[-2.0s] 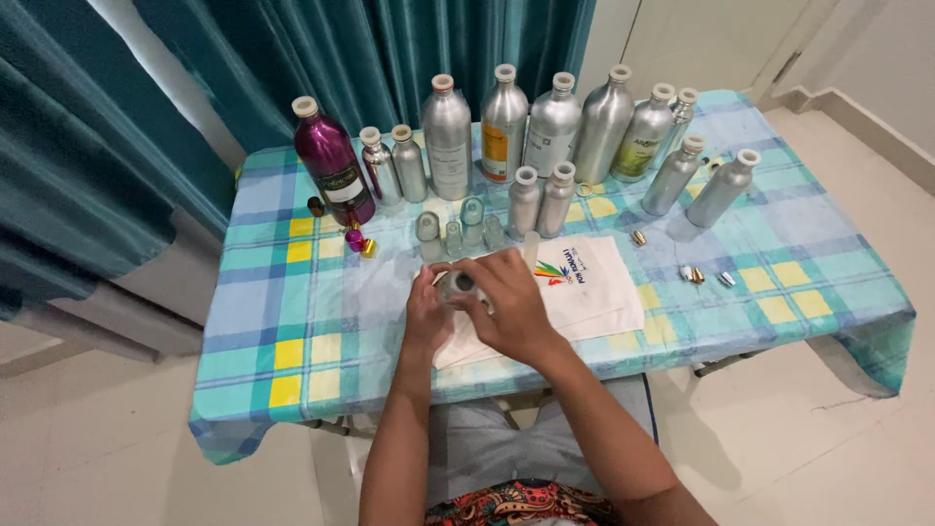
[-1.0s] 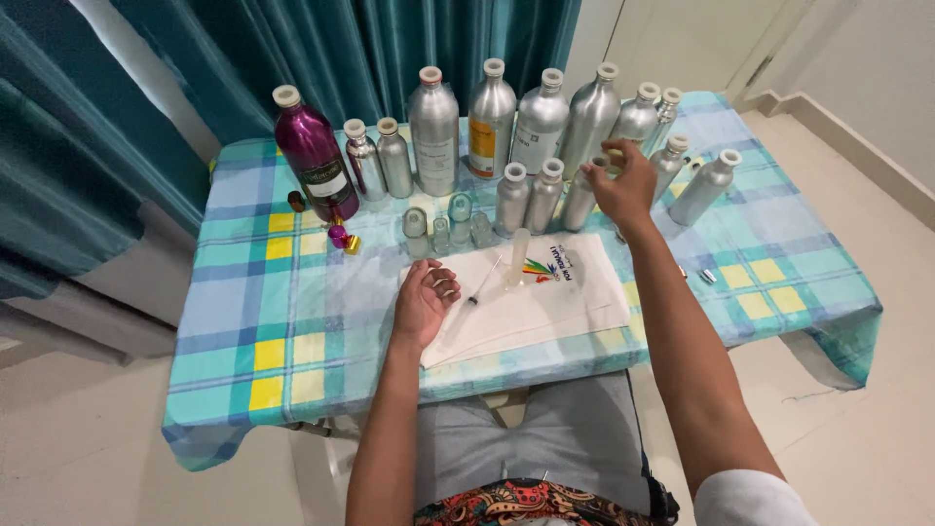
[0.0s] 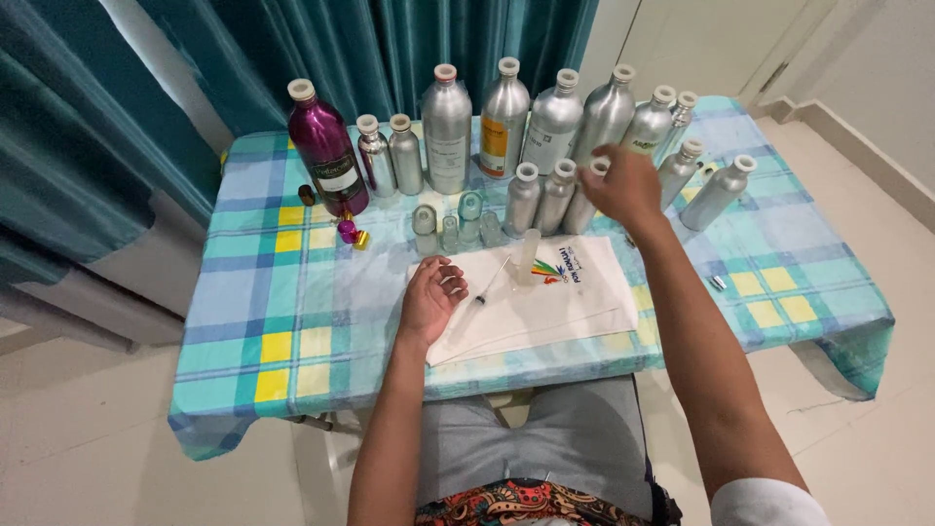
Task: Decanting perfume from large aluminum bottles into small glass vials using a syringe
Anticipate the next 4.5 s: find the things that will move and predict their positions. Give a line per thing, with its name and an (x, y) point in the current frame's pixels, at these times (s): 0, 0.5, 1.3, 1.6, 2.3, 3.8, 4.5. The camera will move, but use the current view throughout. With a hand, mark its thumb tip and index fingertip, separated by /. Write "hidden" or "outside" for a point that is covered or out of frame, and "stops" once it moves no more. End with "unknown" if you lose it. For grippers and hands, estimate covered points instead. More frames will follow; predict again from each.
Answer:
small aluminum bottle: (555, 199) (553, 199) (482, 227) (443, 286) (448, 289) stops
white plastic bottle stopper: (565, 168) (566, 165) (499, 193) (441, 259) (455, 268) (461, 267) (464, 266)
left hand: (436, 262)/(445, 262) (435, 262)/(445, 261) (434, 259)/(451, 260) (431, 262)/(451, 265) (436, 262)/(457, 279) (437, 259)/(454, 275) (464, 310)/(443, 265)
right hand: (583, 168)/(594, 154) (556, 171)/(570, 162) (489, 210)/(496, 178) (440, 276)/(443, 247) (443, 277)/(459, 258) (450, 277)/(472, 232) (446, 279)/(478, 223)

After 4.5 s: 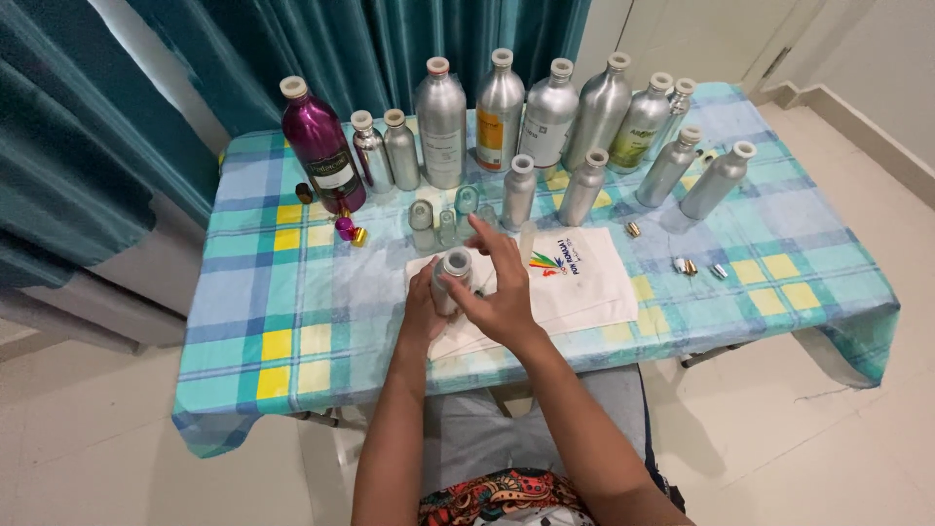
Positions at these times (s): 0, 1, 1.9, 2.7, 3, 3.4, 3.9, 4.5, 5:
small aluminum bottle: (450, 282) (441, 286) (423, 283) (436, 283) (443, 282) stops
plastic syringe with needle: (464, 312) (464, 312) (482, 301) (569, 201) (563, 162) (463, 223) (469, 234) (479, 228) (489, 226)
white plastic bottle stopper: (457, 260) (570, 245) (549, 268) stops
left hand: (464, 305)/(441, 261) (426, 260)/(448, 275) (414, 267)/(444, 263) (420, 266)/(445, 265) (431, 261)/(445, 270) (435, 258)/(444, 274) (436, 256)/(447, 270) (432, 260)/(442, 266) (429, 260)/(438, 265)
right hand: (442, 274)/(472, 217) (552, 244)/(573, 229) (473, 329)/(456, 319) (548, 208)/(564, 155) (585, 144)/(542, 120) (461, 209)/(432, 196) (474, 218)/(446, 228) (481, 211)/(457, 228) (507, 202)/(473, 231)

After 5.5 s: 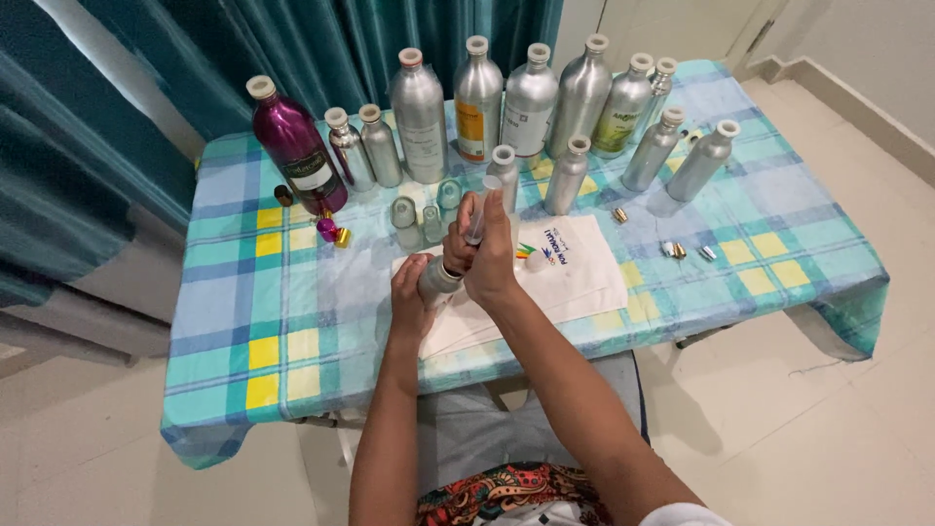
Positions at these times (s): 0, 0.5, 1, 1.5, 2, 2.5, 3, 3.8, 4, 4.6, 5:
small aluminum bottle: (438, 279) (442, 278) (430, 278) (430, 277) (432, 277) (429, 277) (414, 272) (414, 273) (415, 274) (426, 278) (433, 278)
plastic syringe with needle: (479, 215) (557, 149) (542, 76) (534, 79) (545, 87) (562, 90) (462, 302) stops
white plastic bottle stopper: (535, 262) (535, 262) (535, 262) (535, 262) (535, 262) (535, 262) (535, 262) (534, 261) (537, 259) (558, 205) (443, 257)
left hand: (419, 257)/(428, 261) (422, 255)/(434, 258) (415, 259)/(425, 259) (414, 257)/(425, 260) (415, 259)/(425, 260) (414, 259)/(424, 260) (400, 256)/(416, 262) (400, 260)/(416, 257) (401, 260)/(418, 258) (411, 256)/(420, 265) (414, 258)/(425, 262)
right hand: (504, 191)/(463, 224) (646, 138)/(522, 185) (562, 27)/(533, 131) (546, 39)/(524, 125) (547, 63)/(535, 115) (561, 71)/(546, 112) (449, 354)/(447, 357) (536, 271)/(549, 237) (531, 269)/(534, 248) (551, 213)/(570, 214) (450, 262)/(428, 247)

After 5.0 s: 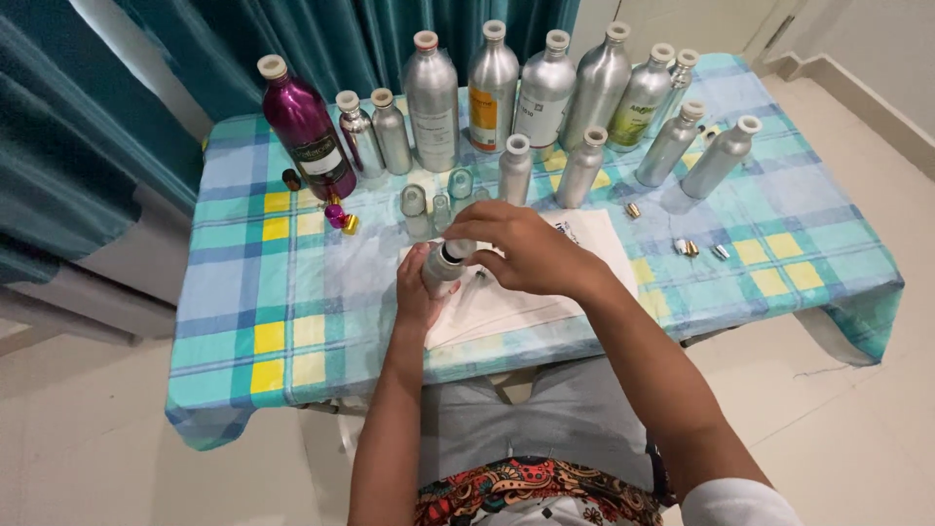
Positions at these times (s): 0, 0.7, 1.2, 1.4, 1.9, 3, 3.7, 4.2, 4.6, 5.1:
small aluminum bottle: (444, 269) (437, 265) (431, 269) (431, 269) (433, 271) (434, 275) (435, 277) (434, 274) (433, 279) (489, 307)
white plastic bottle stopper: (460, 247) (445, 244) (432, 252) (433, 256) (436, 261) (439, 268) (442, 269) (440, 265) (437, 271) (511, 272)
left hand: (425, 248)/(436, 252) (422, 245)/(430, 253) (416, 245)/(431, 250) (417, 241)/(439, 259) (418, 248)/(428, 255) (413, 246)/(429, 248) (407, 252)/(421, 249) (411, 250)/(429, 248) (397, 253)/(429, 240) (396, 250)/(438, 242)
right hand: (466, 253)/(445, 236) (433, 263)/(440, 231) (434, 268)/(428, 236) (426, 273)/(433, 237) (422, 277)/(443, 241) (419, 281)/(442, 248) (425, 281)/(432, 251) (423, 276)/(440, 249) (418, 280)/(429, 254) (496, 286)/(507, 252)

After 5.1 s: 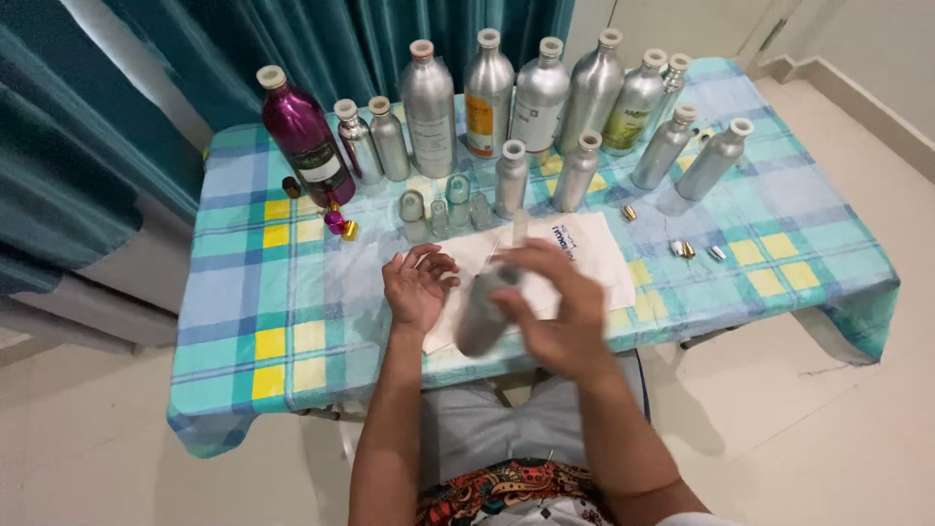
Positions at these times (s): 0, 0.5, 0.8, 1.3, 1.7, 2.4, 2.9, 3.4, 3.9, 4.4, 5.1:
small aluminum bottle: (486, 310) (586, 219) (556, 191) (543, 186) (544, 189) hidden hidden (547, 176) stops
small aluminum bottle: (510, 180) (510, 180) (510, 180) (510, 180) (510, 180) (516, 178) (481, 142) (422, 251) (435, 268) (441, 267) (443, 267)
white plastic bottle stopper: (507, 275) (604, 188) (580, 158) (557, 154) hidden hidden hidden (556, 143) stops
white plastic bottle stopper: (514, 149) (514, 149) (514, 149) (514, 149) (514, 149) (517, 145) (490, 100) (426, 225) (452, 254) (452, 253) (463, 252)
left hand: (396, 255)/(436, 247) (404, 251)/(434, 247) (407, 251)/(434, 247) (407, 250)/(436, 247) (409, 251)/(435, 250) (408, 252)/(434, 249) (411, 251)/(437, 248) (399, 248)/(432, 246) (414, 244)/(437, 251) stops
right hand: (493, 290)/(504, 256) (595, 201)/(593, 168) (567, 165)/(569, 146) (548, 159)/(549, 142) (540, 156)/(545, 136) (517, 167)/(513, 154) (478, 123)/(477, 118) (407, 239)/(413, 227) (426, 262)/(443, 236) (431, 267)/(449, 225) (450, 276)/(467, 224)

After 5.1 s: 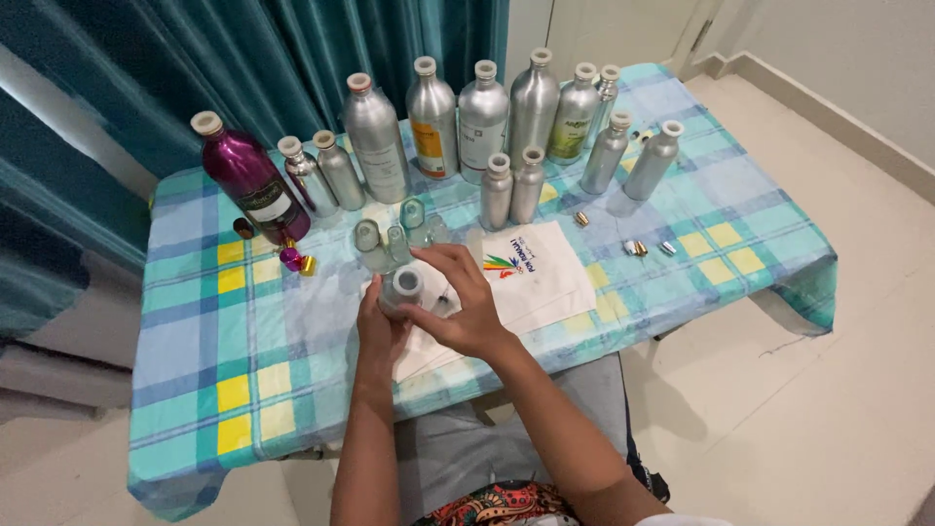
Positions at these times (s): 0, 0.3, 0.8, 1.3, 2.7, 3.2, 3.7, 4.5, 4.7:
small aluminum bottle: (400, 294) (403, 290) (408, 291) (403, 292) (406, 295) (399, 294) (398, 291) (376, 289) (374, 287)
white plastic bottle stopper: (408, 282) (413, 277) (421, 282) (413, 283) (421, 285) (518, 230) (520, 258) (521, 267) (521, 267)
right hand: (404, 304)/(414, 250) (412, 292)/(419, 252) (404, 298)/(418, 246) (400, 306)/(399, 254) (411, 295)/(414, 278) (512, 236)/(527, 240) (515, 256)/(522, 253) (434, 341)/(417, 339) (425, 321)/(410, 317)

